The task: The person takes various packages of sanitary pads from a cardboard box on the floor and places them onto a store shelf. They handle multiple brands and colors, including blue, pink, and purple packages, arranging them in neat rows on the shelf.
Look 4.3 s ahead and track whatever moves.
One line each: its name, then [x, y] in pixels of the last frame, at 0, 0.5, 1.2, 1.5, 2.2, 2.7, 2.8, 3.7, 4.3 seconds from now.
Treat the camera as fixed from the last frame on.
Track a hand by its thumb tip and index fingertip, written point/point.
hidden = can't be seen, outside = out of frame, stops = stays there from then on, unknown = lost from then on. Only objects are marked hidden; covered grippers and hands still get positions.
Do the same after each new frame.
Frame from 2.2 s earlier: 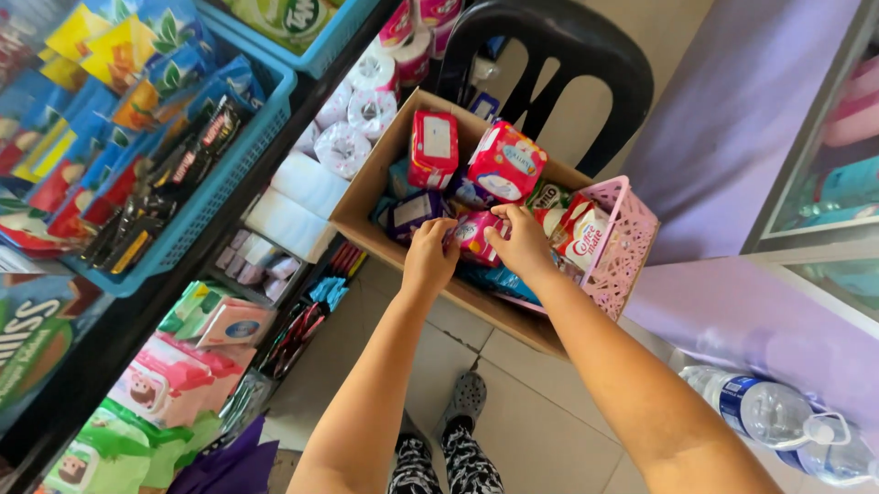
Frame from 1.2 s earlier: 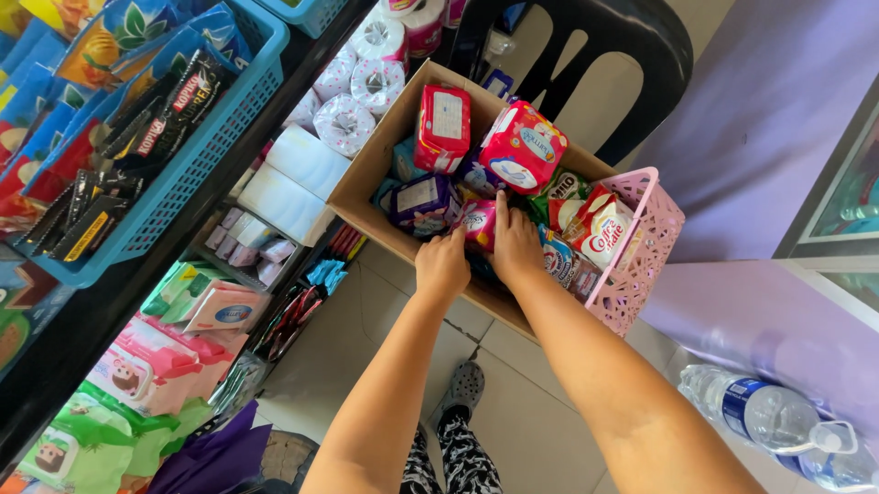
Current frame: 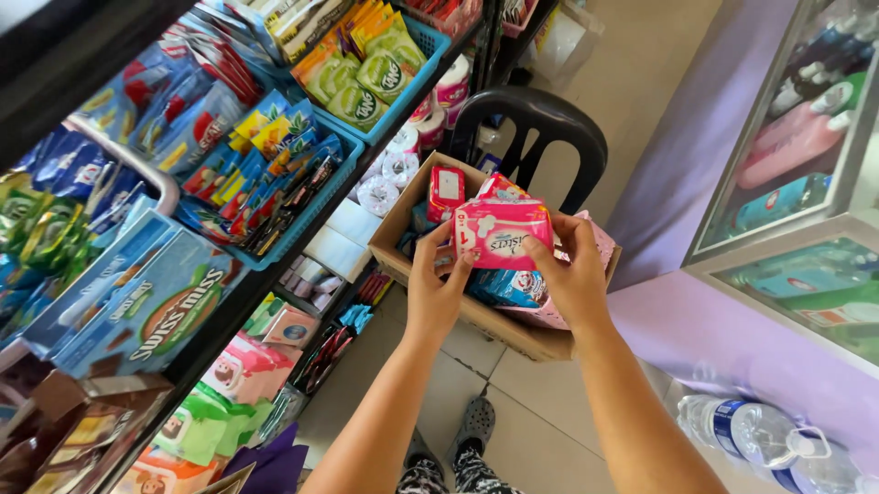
pink Sisters pad pack: [503, 235] [509, 244] [484, 219] [422, 273] outside hidden hidden hidden hidden
left hand: [471, 253]/[454, 225] [485, 291]/[449, 221] [462, 263]/[427, 221] [412, 280]/[357, 243] [76, 452]/outside unknown
right hand: [527, 243]/[547, 219] [555, 234]/[559, 228] [540, 250]/[556, 213] [523, 273]/[536, 245] [172, 406]/[201, 179] outside outside unknown

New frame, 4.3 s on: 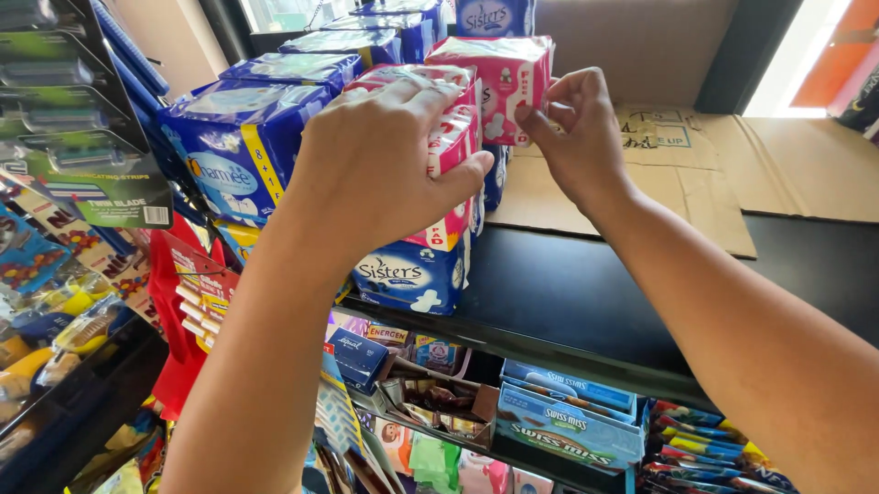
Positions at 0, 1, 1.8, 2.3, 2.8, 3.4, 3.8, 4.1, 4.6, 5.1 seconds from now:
pink Sisters pad pack: [494, 85] [451, 51] [451, 51] [451, 51] [451, 51] hidden hidden hidden hidden hidden
left hand: [481, 161]/[442, 93] [482, 186]/[430, 100] [523, 382]/[529, 320] outside outside outside outside outside outside outside
right hand: [519, 109]/[553, 96] [493, 141]/[509, 101] [548, 348]/[570, 303] outside outside outside outside outside outside outside

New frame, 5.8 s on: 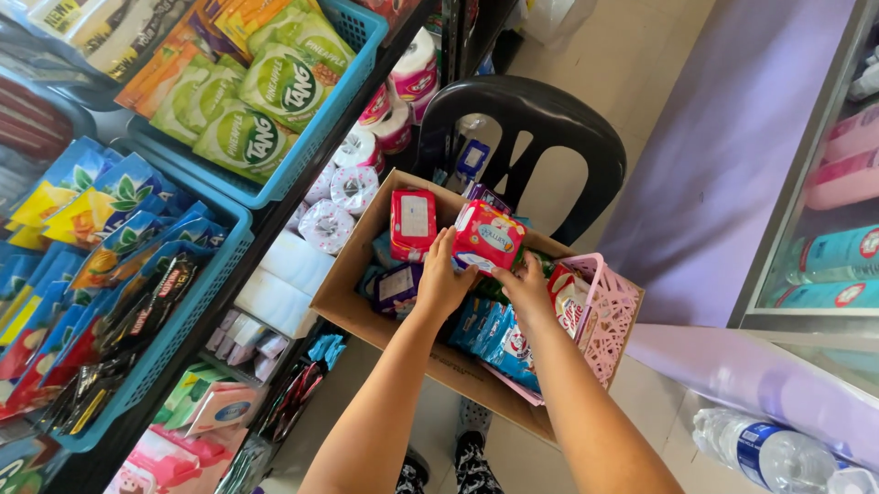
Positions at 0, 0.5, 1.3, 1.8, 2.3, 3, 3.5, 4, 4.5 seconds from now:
red Charmee pad pack: [488, 237] [485, 237] [498, 252] [476, 387] outside hidden hidden hidden hidden
left hand: [474, 268]/[451, 227] [478, 275]/[452, 235] [469, 318]/[435, 267] [403, 480]/[353, 364] outside outside unknown
right hand: [496, 267]/[524, 250] [489, 267]/[502, 253] [512, 312]/[542, 263] [555, 426]/[562, 388] outside unknown

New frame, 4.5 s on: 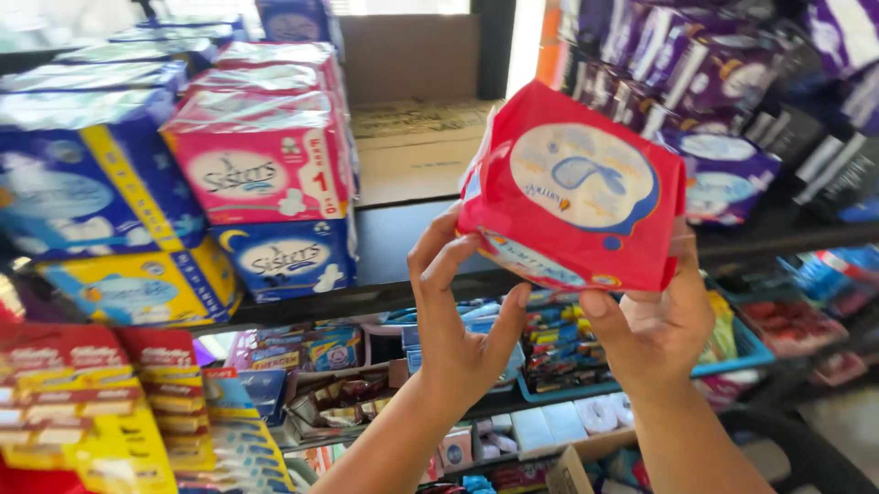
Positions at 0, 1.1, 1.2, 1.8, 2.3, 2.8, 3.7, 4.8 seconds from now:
red Charmee pad pack: [574, 192] outside outside outside outside outside outside hidden
left hand: [525, 283]/[471, 235] [104, 160]/outside [93, 160]/outside [75, 172]/outside [82, 178]/outside [143, 205]/[22, 129] [447, 260]/[419, 178] outside
right hand: [590, 289]/[639, 221] [122, 65]/[172, 48] [101, 67]/[148, 60] [53, 85]/[109, 27] [86, 98]/[136, 49] [142, 177]/[155, 106] [479, 265]/[504, 200] outside

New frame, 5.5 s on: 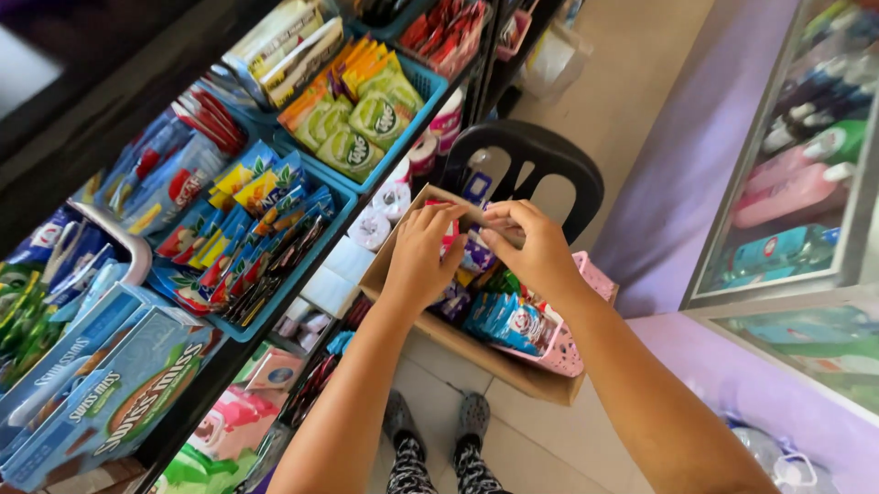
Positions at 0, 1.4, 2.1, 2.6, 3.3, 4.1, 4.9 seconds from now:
red Charmee pad pack: [444, 224] [462, 235] [460, 226] [488, 217] [529, 208] [472, 220] [479, 209]
left hand: [462, 241]/[464, 210] [463, 256]/[447, 235] [459, 258]/[445, 230] [472, 249]/[457, 214] [537, 285]/[461, 192] [390, 216]/[403, 198] [464, 262]/[417, 193]
right hand: [483, 237]/[485, 215] [466, 249]/[478, 241] [468, 250]/[479, 234] [492, 260]/[515, 225] [555, 267]/[559, 231] [531, 228]/[552, 155] [507, 245]/[501, 236]

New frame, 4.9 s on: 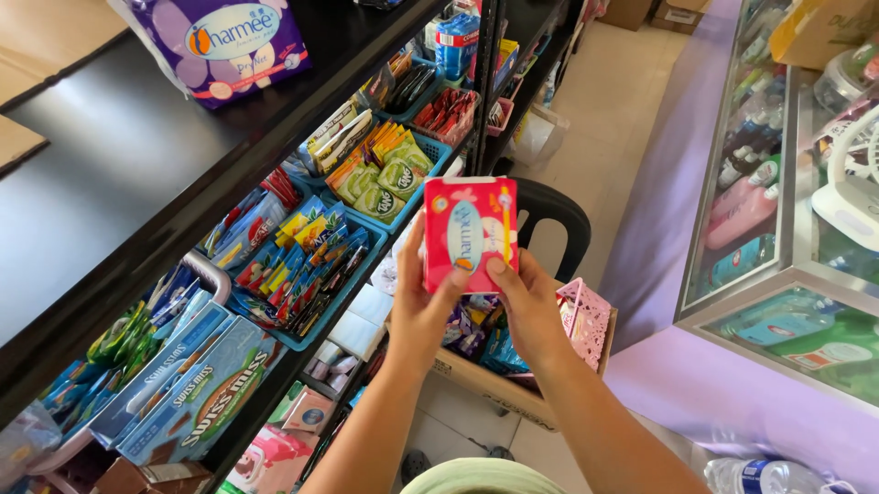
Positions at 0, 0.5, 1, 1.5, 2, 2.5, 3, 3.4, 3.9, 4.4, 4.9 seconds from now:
red Charmee pad pack: [470, 235] [462, 252] [475, 223] [455, 219] [340, 306] [138, 458] hidden hidden hidden hidden hidden
left hand: [461, 268]/[422, 217] [449, 281]/[428, 222] [454, 280]/[420, 206] [460, 312]/[416, 244] [331, 383]/[242, 366] outside unknown
right hand: [494, 262]/[489, 259] [510, 247]/[522, 221] [529, 244]/[482, 244] [503, 229]/[436, 241] [418, 306]/[390, 239] [280, 475]/[269, 303] unknown

